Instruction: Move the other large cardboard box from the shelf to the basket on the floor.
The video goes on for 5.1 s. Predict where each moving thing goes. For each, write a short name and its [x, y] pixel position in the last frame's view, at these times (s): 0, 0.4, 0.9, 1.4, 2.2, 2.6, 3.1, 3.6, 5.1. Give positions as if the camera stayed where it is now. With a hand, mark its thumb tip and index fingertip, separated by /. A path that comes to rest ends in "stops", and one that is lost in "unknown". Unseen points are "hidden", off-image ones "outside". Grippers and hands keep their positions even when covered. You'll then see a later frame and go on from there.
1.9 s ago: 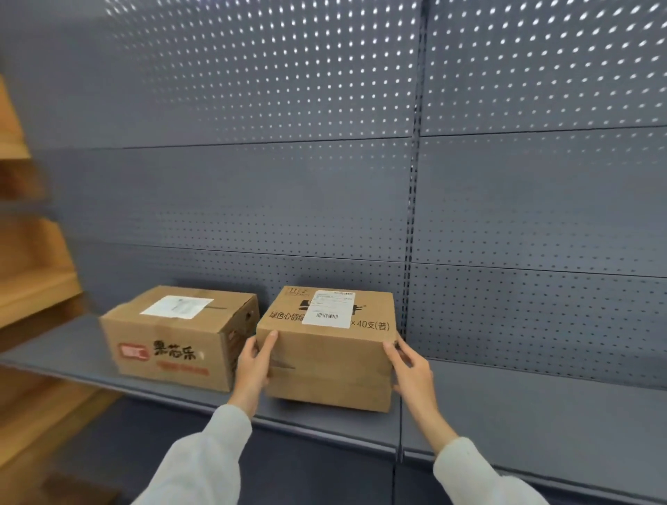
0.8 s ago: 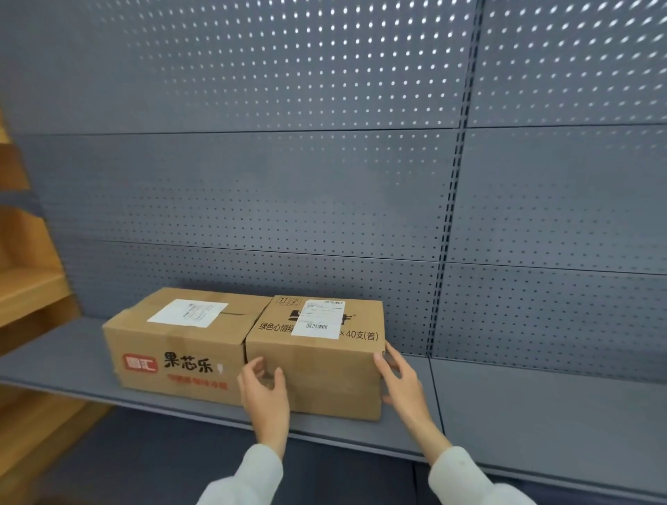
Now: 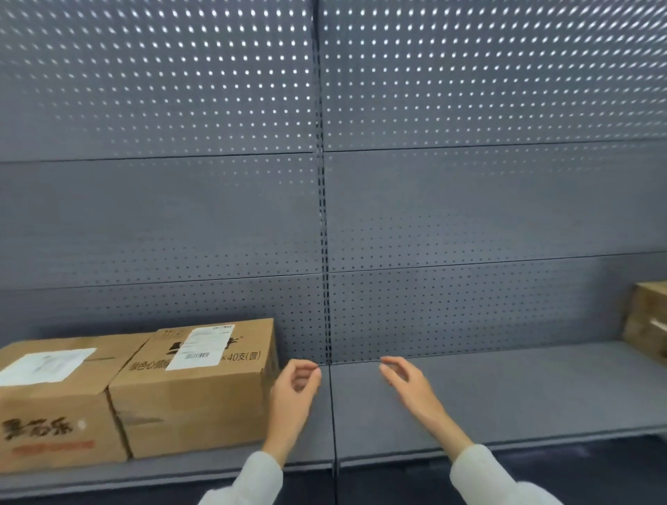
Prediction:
large cardboard box with black corners and red print: [648, 321] [648, 321] [648, 321] [648, 321] outside outside outside outside [460, 358]
left hand: [316, 375]/[315, 372] [456, 366]/[455, 366] [576, 348]/[578, 349] [650, 335]/[651, 336] outside/[647, 297] outside/[652, 295] outside outside/[666, 301] [399, 354]/[372, 327]
right hand: [381, 366]/[378, 362] [527, 355]/[519, 351] outside outside outside outside outside outside [499, 343]/[521, 348]

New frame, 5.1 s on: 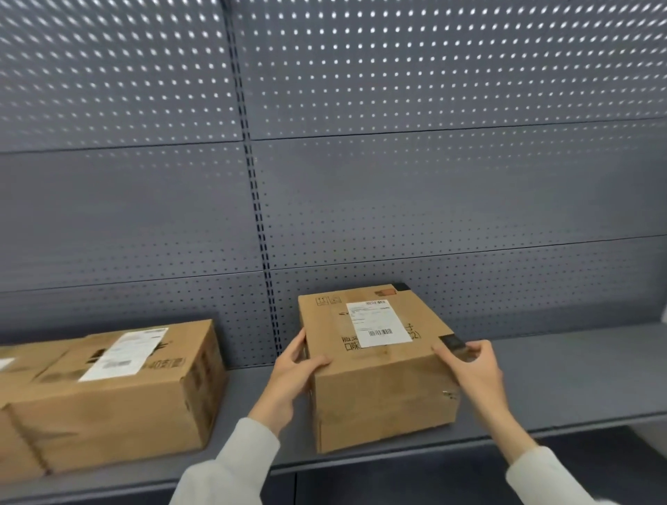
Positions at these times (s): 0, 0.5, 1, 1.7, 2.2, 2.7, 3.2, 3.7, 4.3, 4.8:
large cardboard box with black corners and red print: [378, 364] [341, 379] [351, 373] [352, 364] [353, 366] [354, 372] [356, 377] [354, 367] stops
left hand: [328, 358]/[307, 329] [297, 368]/[276, 340] [296, 347]/[285, 334] [301, 342]/[288, 344] [309, 335]/[295, 346] [311, 344]/[284, 331] [314, 346]/[313, 333] [319, 366]/[271, 325] [305, 405]/[277, 382] [333, 350]/[313, 296]
right hand: [433, 344]/[459, 348] [396, 355]/[427, 357] [394, 336]/[407, 332] [382, 326]/[391, 329] [382, 326]/[390, 335] [387, 335]/[400, 318] [376, 336]/[378, 320] [386, 352]/[426, 311] [416, 399]/[421, 379] [375, 317]/[376, 296]

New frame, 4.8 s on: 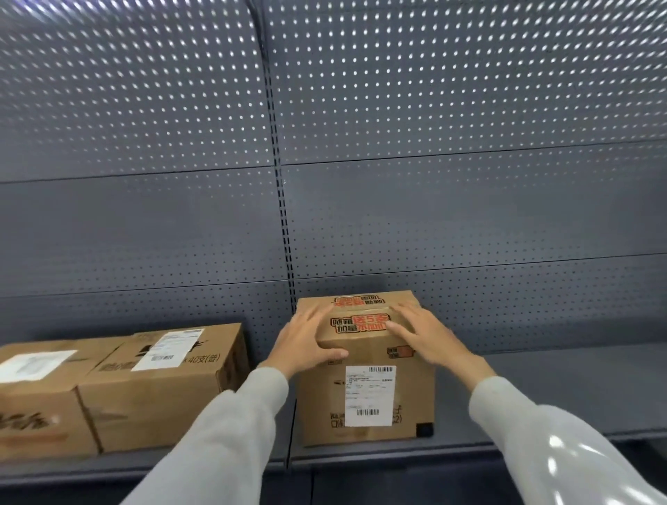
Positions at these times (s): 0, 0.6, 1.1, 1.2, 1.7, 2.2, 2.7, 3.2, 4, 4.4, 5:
large cardboard box with black corners and red print: [365, 368] [366, 366] [365, 363] [361, 356] [367, 371] [363, 388] [362, 386] [363, 386] [361, 386] [366, 380] [381, 390]
left hand: [350, 350]/[333, 302] [348, 326]/[330, 310] [314, 328]/[303, 331] [310, 331]/[296, 330] [320, 411]/[294, 381] [306, 381]/[275, 358] [357, 398]/[340, 348] [354, 389]/[339, 349] [274, 396]/[293, 401] [288, 409]/[303, 408] [341, 400]/[306, 366]
right hand: [388, 322]/[389, 304] [395, 318]/[392, 313] [415, 322]/[420, 322] [413, 327]/[421, 320] [421, 410]/[437, 386] [460, 396]/[448, 382] [377, 368]/[381, 348] [385, 364]/[384, 345] [434, 416]/[423, 401] [424, 433]/[426, 395] [430, 370]/[432, 343]

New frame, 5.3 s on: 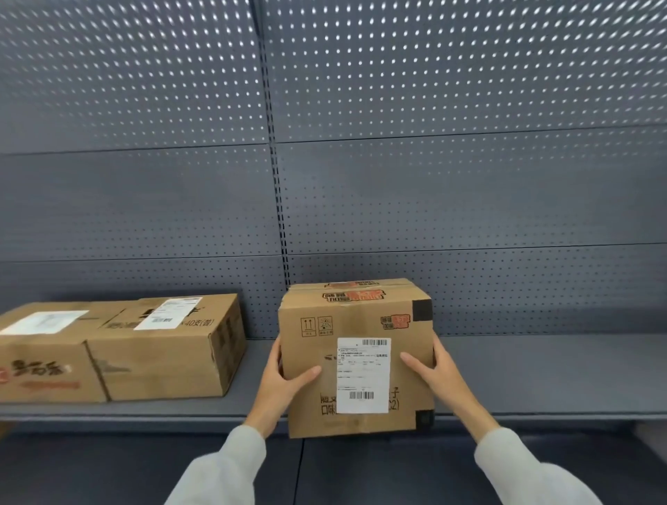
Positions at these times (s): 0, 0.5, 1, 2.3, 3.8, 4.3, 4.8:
large cardboard box with black corners and red print: [356, 357] [358, 359] [306, 347] outside outside outside outside
left hand: [322, 368]/[289, 334] [323, 411]/[295, 387] [252, 405]/[242, 392] outside outside outside outside
right hand: [399, 353]/[411, 328] [399, 400]/[418, 367] [361, 349]/[374, 327] [35, 497]/[61, 479] outside outside outside

